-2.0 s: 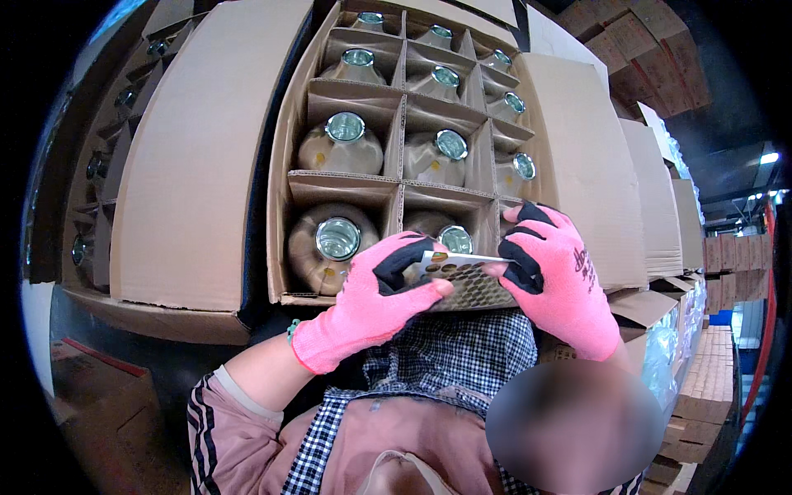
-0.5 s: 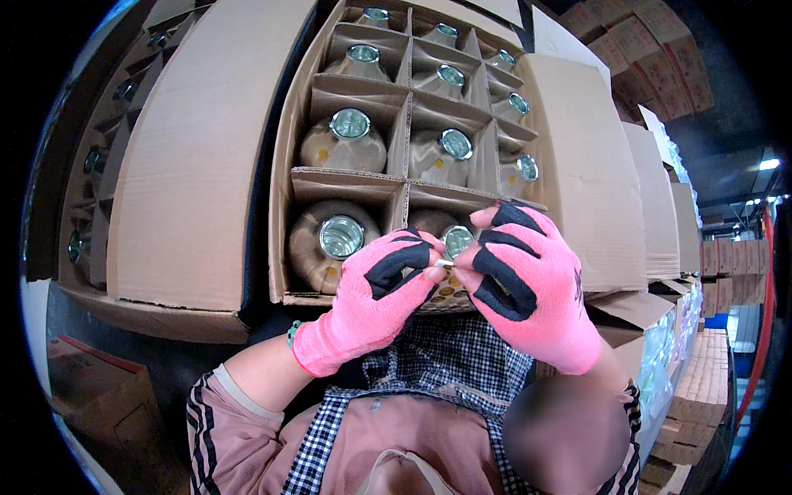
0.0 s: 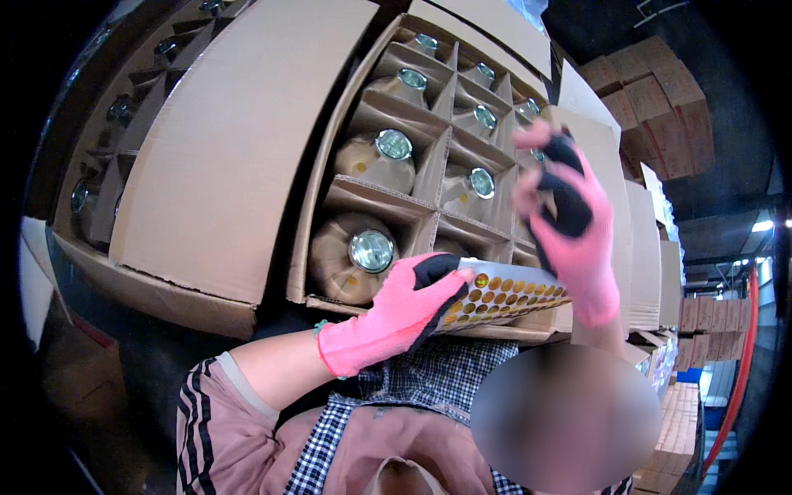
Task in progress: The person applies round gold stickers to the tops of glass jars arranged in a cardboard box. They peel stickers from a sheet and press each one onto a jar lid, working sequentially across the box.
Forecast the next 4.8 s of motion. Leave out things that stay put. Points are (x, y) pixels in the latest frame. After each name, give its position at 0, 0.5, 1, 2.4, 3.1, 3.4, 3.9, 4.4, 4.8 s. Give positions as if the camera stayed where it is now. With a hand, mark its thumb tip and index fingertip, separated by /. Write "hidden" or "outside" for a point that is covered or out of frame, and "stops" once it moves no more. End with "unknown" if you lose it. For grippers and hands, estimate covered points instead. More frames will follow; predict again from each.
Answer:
sheet of round gold stickers: (497, 297) (495, 311) (489, 308) (484, 316) (487, 329) (485, 325) (478, 335) (469, 314) (461, 336)
round gold sticker: (520, 204) hidden hidden (399, 92) stops
left hand: (468, 274)/(468, 280) (484, 276)/(479, 275) (488, 281)/(485, 280) (447, 294)/(442, 273) (443, 322)/(434, 313) (441, 310)/(429, 300) (438, 304)/(418, 291) (436, 279)/(431, 240) (435, 330)/(451, 321)
right hand: (513, 203)/(514, 184) (407, 92)/(409, 80) (410, 92)/(400, 80) (519, 312)/(526, 292) (512, 347)/(525, 322) (513, 339)/(524, 325) (508, 339)/(520, 328) (496, 329)/(512, 317) (466, 341)/(478, 329)

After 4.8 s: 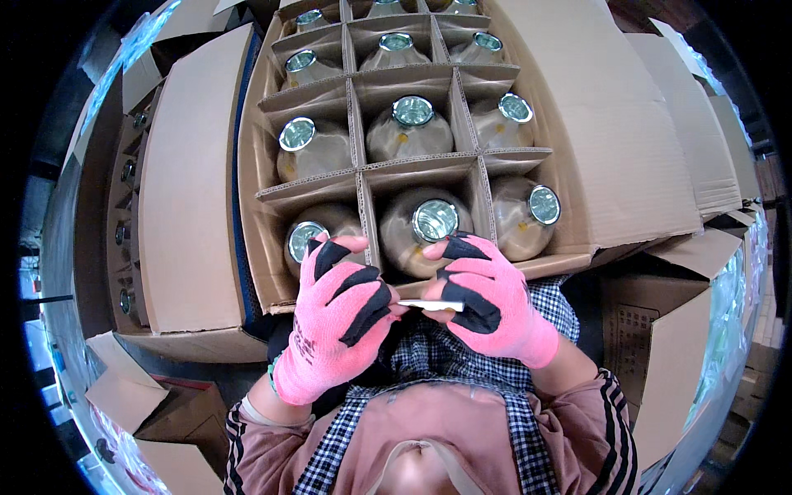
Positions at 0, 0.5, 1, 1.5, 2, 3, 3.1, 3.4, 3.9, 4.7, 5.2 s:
sheet of round gold stickers: (415, 309) (413, 310) (419, 316) (419, 312) (414, 340) (399, 368) (407, 354) (404, 342) (435, 336) (412, 325) (432, 288)
round gold sticker: hidden hidden hidden hidden (426, 312) (378, 63) (400, 56) hidden hidden hidden hidden
left hand: (381, 311)/(383, 298) (389, 315)/(392, 301) (395, 320)/(396, 309) (397, 317)/(395, 306) (392, 332)/(391, 322) (409, 306)/(409, 307) (417, 280)/(415, 287) (429, 275)/(433, 275) (447, 277)/(451, 239) (455, 265)/(461, 241) (403, 290)/(390, 261)
right hand: (435, 311)/(432, 295) (433, 310)/(432, 299) (434, 311)/(435, 297) (439, 307)/(437, 283) (444, 322)/(432, 312) (443, 91)/(445, 81) (418, 59)/(421, 51) (402, 63)/(404, 49) (420, 56)/(411, 43) (486, 269)/(474, 234) (484, 254)/(489, 229)

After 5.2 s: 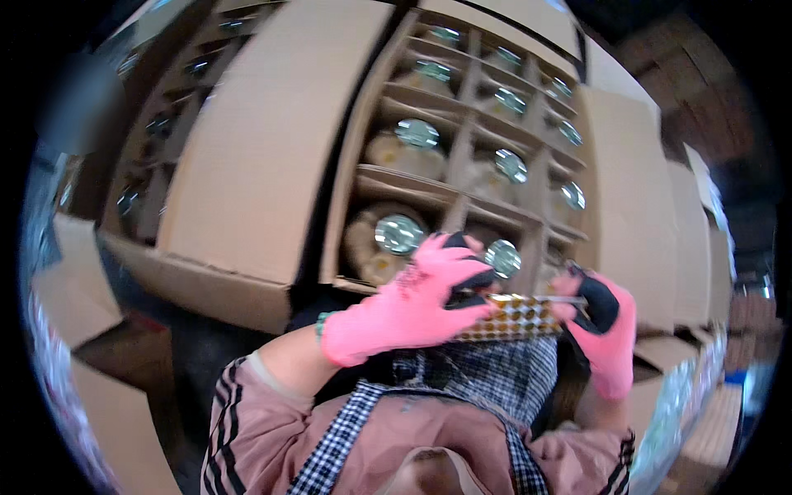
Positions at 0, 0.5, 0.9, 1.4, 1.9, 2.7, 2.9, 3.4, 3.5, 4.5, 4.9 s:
sheet of round gold stickers: (507, 318) (502, 326) (498, 326) (488, 331) (491, 327) (495, 321) (499, 314) (225, 370) (232, 356) (412, 123) (498, 253)
round gold sticker: hidden hidden (542, 307) (536, 295) (601, 161) (551, 148) (552, 143) hidden hidden hidden (567, 149)
left hand: (483, 312)/(483, 285) (470, 312)/(468, 290) (476, 314)/(474, 290) (470, 303)/(468, 294) (468, 297)/(471, 290) (471, 303)/(468, 298) (467, 291)/(463, 286) (186, 340)/(182, 321) (194, 333)/(195, 318) (360, 80)/(360, 82) (499, 215)/(493, 210)
right hand: (555, 306)/(562, 289) (548, 321)/(560, 309) (548, 317)/(560, 301) (547, 319)/(548, 307) (600, 160)/(604, 158) (556, 150)/(555, 139) (555, 148)/(559, 127) (571, 115)/(585, 110) (565, 111)/(580, 104) (456, 198)/(449, 169) (554, 267)/(560, 245)

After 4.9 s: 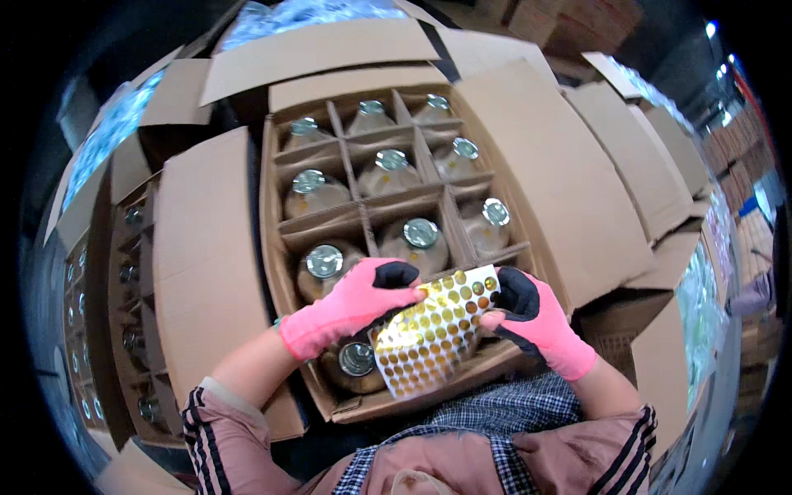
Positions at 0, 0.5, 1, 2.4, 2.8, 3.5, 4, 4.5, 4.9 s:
sheet of round gold stickers: (433, 329) (456, 335) (453, 338) (458, 357) (449, 354) (459, 335) (467, 331) (463, 343) (459, 345)
round gold sticker: hidden hidden (493, 312) (442, 108) (436, 114) hidden hidden hidden hidden
left hand: (417, 296)/(412, 290) (416, 332)/(410, 319) (423, 343)/(415, 328) (424, 354)/(430, 342) (420, 345)/(418, 345) (424, 332)/(424, 329) (432, 337)/(428, 324) (435, 354)/(432, 335) (435, 349)/(431, 338)
right hand: (485, 316)/(485, 284) (505, 316)/(517, 276) (503, 317)/(504, 307) (439, 110)/(442, 103) (434, 114)/(434, 101) (456, 109)/(464, 88) (506, 326)/(514, 298) (507, 339)/(503, 326) (508, 339)/(508, 332)

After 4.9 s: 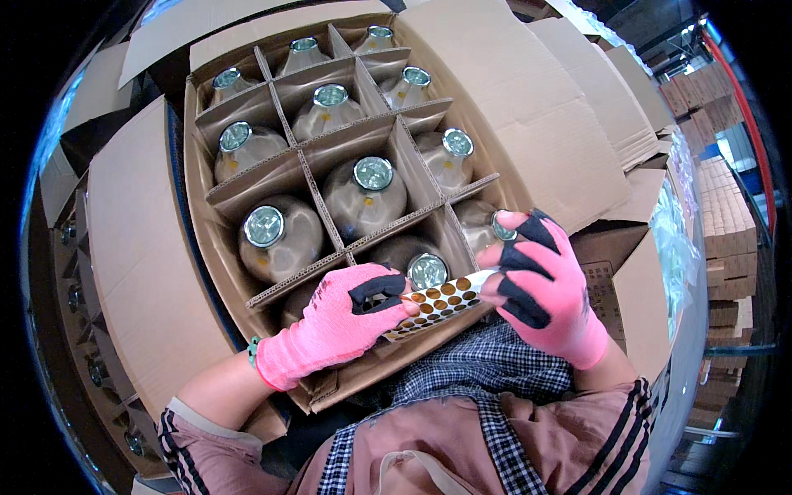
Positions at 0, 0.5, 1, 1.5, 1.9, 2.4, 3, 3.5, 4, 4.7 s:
sheet of round gold stickers: (439, 303) (456, 306) (459, 309) (442, 313) (450, 294) (436, 296) (426, 292) (418, 288) (415, 286) (453, 272)
round gold sticker: (484, 287) (357, 38) (301, 64) hidden hidden hidden hidden hidden hidden hidden
round gold sticker: hidden hidden hidden hidden hidden hidden (471, 270) (478, 265) (471, 258) (472, 120)
left hand: (410, 311)/(403, 298) (419, 318)/(413, 299) (433, 325)/(434, 299) (433, 319)/(431, 298) (434, 301)/(426, 287) (395, 284)/(391, 253) (396, 293)/(390, 282) (394, 288)/(384, 285) (392, 283)/(382, 284) (406, 262)/(401, 260)
right hand: (497, 291)/(498, 284) (362, 40)/(361, 36) (305, 62)/(302, 54) (299, 51)/(295, 34) (488, 198)/(463, 145) (487, 278)/(490, 256) (490, 277)/(492, 259) (483, 269)/(489, 255) (491, 275)/(481, 263) (471, 119)/(467, 104)

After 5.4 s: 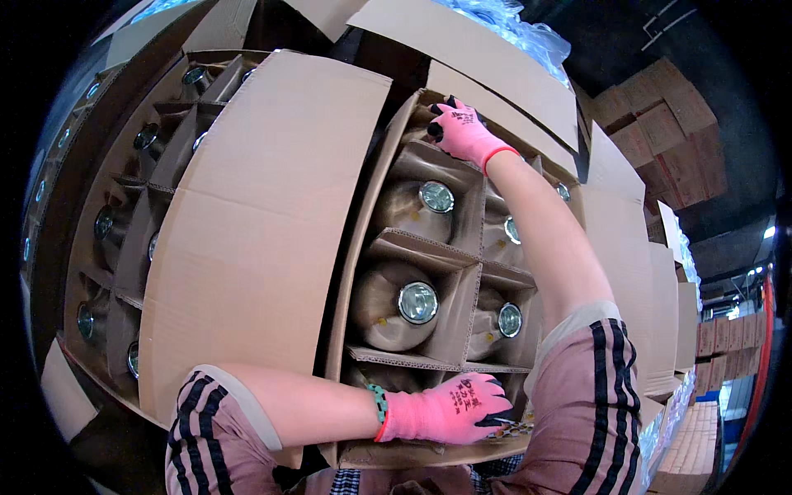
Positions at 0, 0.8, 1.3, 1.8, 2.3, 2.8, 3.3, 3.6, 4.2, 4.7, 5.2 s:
sheet of round gold stickers: (507, 428) (488, 430) (493, 411) (518, 422) (511, 423) (442, 465) outside outside outside outside outside
cardboard box flap with taped edge: (257, 229) (257, 229) (257, 229) (257, 229) (257, 229) (257, 229) (234, 220) (215, 231) (450, 330) (497, 380) (509, 417)
left hand: (496, 430)/(502, 411) (502, 420)/(502, 402) (515, 406)/(517, 385) (513, 409)/(514, 386) (496, 400)/(501, 377) (267, 427)/(216, 379) (143, 351)/(104, 339) (111, 416)/(83, 396) (435, 463)/(442, 435) (430, 472)/(441, 446) (257, 491)/(225, 478)
right hand: (437, 143)/(433, 131) (448, 134)/(441, 120) (452, 128)/(450, 115) (565, 213)/(580, 173) (571, 424)/(594, 393) (516, 454)/(513, 451) (500, 465)/(497, 459) (507, 478)/(502, 474) (528, 475)/(508, 470) (534, 481)/(517, 475) (520, 481)/(504, 471)

